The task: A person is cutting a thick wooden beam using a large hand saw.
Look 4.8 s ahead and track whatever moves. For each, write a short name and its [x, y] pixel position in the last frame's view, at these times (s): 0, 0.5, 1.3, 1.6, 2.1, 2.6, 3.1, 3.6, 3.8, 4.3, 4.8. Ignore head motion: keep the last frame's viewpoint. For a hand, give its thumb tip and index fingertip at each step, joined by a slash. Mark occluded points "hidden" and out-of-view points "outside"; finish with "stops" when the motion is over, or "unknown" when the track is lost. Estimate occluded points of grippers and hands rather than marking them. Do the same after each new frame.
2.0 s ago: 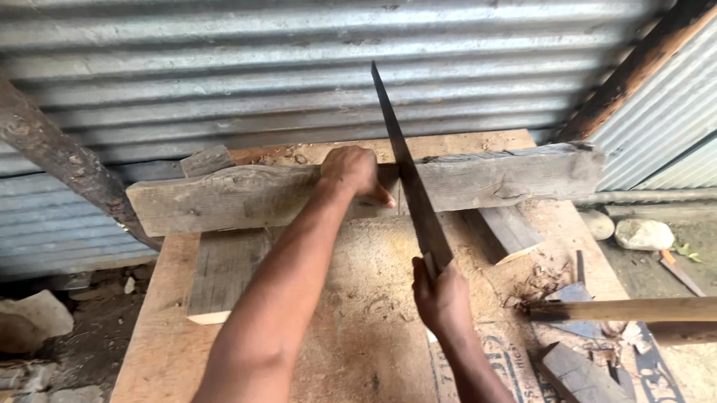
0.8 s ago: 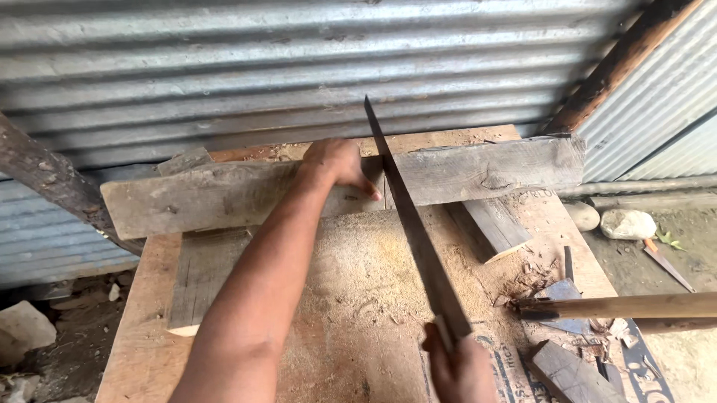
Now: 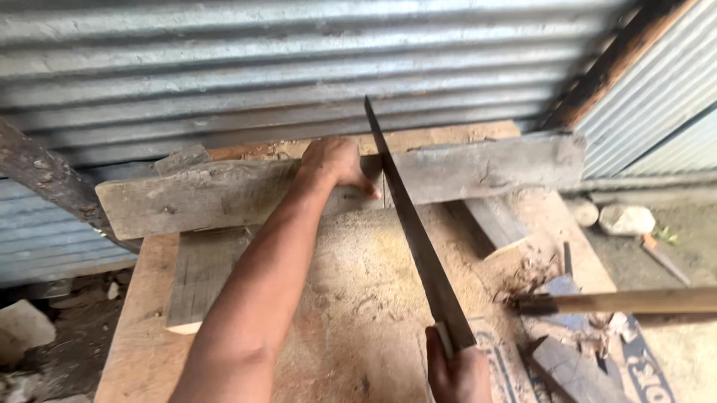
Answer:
large dark-bladed hand saw: [417, 238] [402, 223] [406, 217] [405, 234] [401, 222] [402, 199] [401, 198] [435, 276] [437, 283] [406, 243] [400, 220]
long weathered gray wooden beam: [350, 182] [354, 177] [355, 187] [354, 183] [352, 184] [357, 180] [359, 186] [364, 195] [361, 196] stops
left hand: [377, 201]/[349, 176] [378, 198]/[344, 170] [379, 206]/[346, 182] [380, 202]/[347, 183] [380, 200]/[345, 179] [373, 201]/[353, 178] [380, 207]/[350, 183] [381, 217]/[349, 195] [388, 215]/[359, 192] [370, 199]/[353, 201] [377, 210]/[352, 201]
right hand: [425, 333]/[438, 358] [409, 316]/[415, 334] [414, 303]/[421, 307] [415, 328]/[420, 338] [409, 310]/[414, 331] [406, 278]/[406, 292] [412, 278]/[418, 278] [452, 380]/[444, 385] [454, 384]/[445, 386] [412, 327]/[413, 347] [406, 290]/[411, 288]

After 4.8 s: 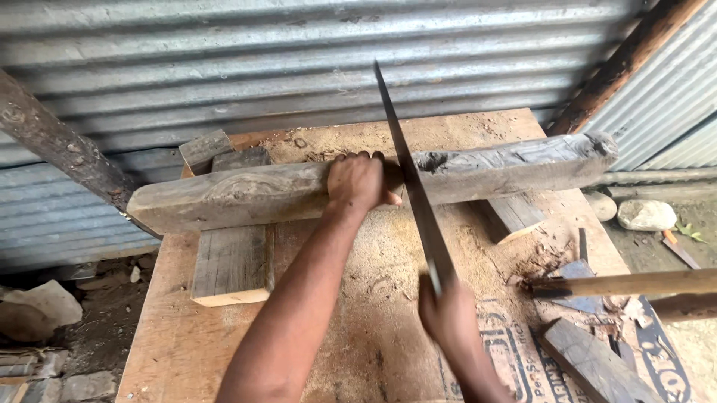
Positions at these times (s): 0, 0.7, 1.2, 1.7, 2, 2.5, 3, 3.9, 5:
large dark-bladed hand saw: [419, 204] [427, 238] [424, 222] [419, 211] [423, 215] [426, 230] [432, 244] [420, 212] [425, 225]
left hand: [396, 195]/[371, 185] [377, 183]/[372, 186] stops
right hand: [424, 271]/[428, 270] [431, 337]/[437, 365] [429, 311]/[430, 337] [427, 288]/[430, 289] [425, 293]/[432, 306] [429, 313]/[440, 339] [444, 336]/[444, 366] [428, 289]/[434, 274] [430, 306]/[433, 327]

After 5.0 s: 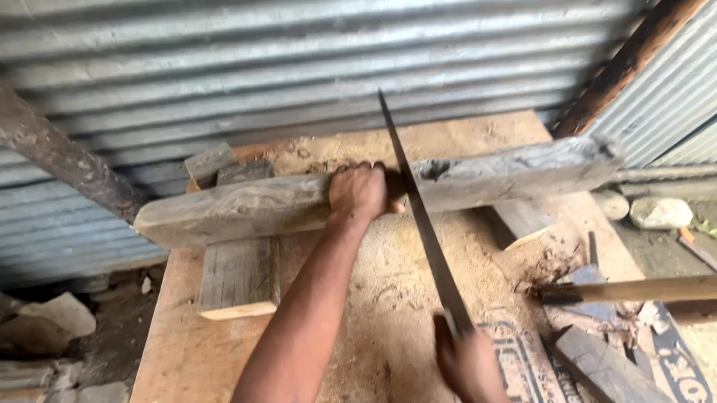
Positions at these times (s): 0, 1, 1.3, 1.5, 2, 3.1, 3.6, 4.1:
large dark-bladed hand saw: [427, 234] [419, 210] [429, 233] [418, 202] [417, 199] [418, 206] [419, 201] [442, 254]
left hand: [380, 190]/[373, 202] [401, 201]/[375, 195] [393, 193]/[370, 192] [392, 212]/[372, 181] [385, 194]/[371, 193] [387, 202]/[371, 195] [381, 203]/[371, 192] [379, 197]/[374, 193]
right hand: [434, 316]/[438, 338] [427, 274]/[442, 254] [435, 310]/[437, 333] [421, 270]/[432, 273] [420, 261]/[437, 248] [425, 274]/[435, 264] [425, 270]/[430, 273] [467, 349]/[462, 350]

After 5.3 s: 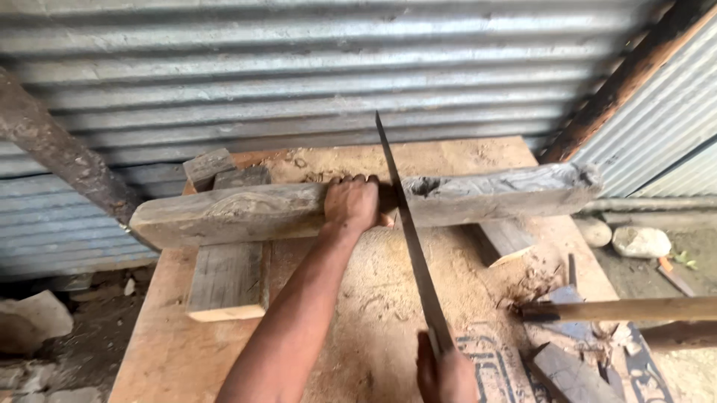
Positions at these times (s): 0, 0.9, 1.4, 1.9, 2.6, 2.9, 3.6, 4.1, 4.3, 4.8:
large dark-bladed hand saw: [414, 252] [412, 216] [411, 214] [410, 214] [417, 244] [416, 227] [414, 244] [412, 241] [424, 272] [424, 268]
left hand: [368, 207]/[365, 212] [383, 221]/[369, 199] [377, 212]/[364, 211] [380, 212]/[364, 209] [380, 207]/[363, 206] [379, 207]/[366, 208] [381, 211]/[366, 210] stops
right hand: [419, 327]/[428, 321] [411, 276]/[421, 279] [417, 284]/[425, 272] [415, 279]/[425, 267] [422, 317]/[432, 317] [419, 300]/[423, 311] [421, 314]/[431, 311] [420, 314]/[430, 307] [424, 342]/[430, 362] [427, 345]/[430, 369]

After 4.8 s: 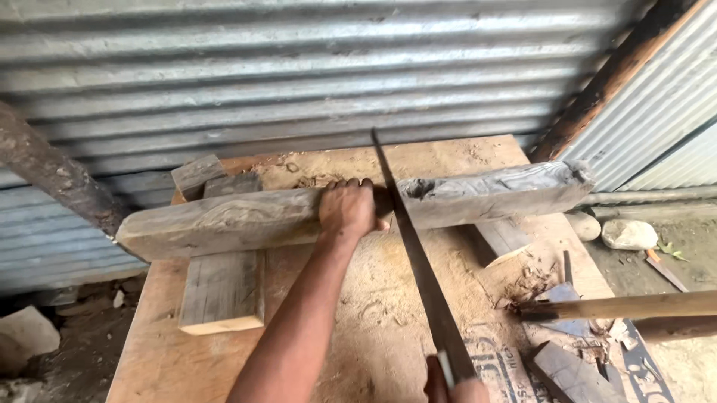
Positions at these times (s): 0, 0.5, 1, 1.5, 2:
large dark-bladed hand saw: [421, 269] [424, 252] [405, 217] [406, 200] [411, 246]
long weathered gray wooden beam: [361, 209] [366, 203] [357, 200] [361, 190] [356, 180]
left hand: [382, 212]/[364, 206] [376, 208]/[361, 212] [383, 213]/[356, 196] [382, 234]/[372, 157] [384, 210]/[368, 145]
right hand: [427, 347]/[431, 371] [430, 337]/[432, 371] [411, 279]/[416, 277] [403, 264]/[406, 264] [416, 327]/[422, 342]

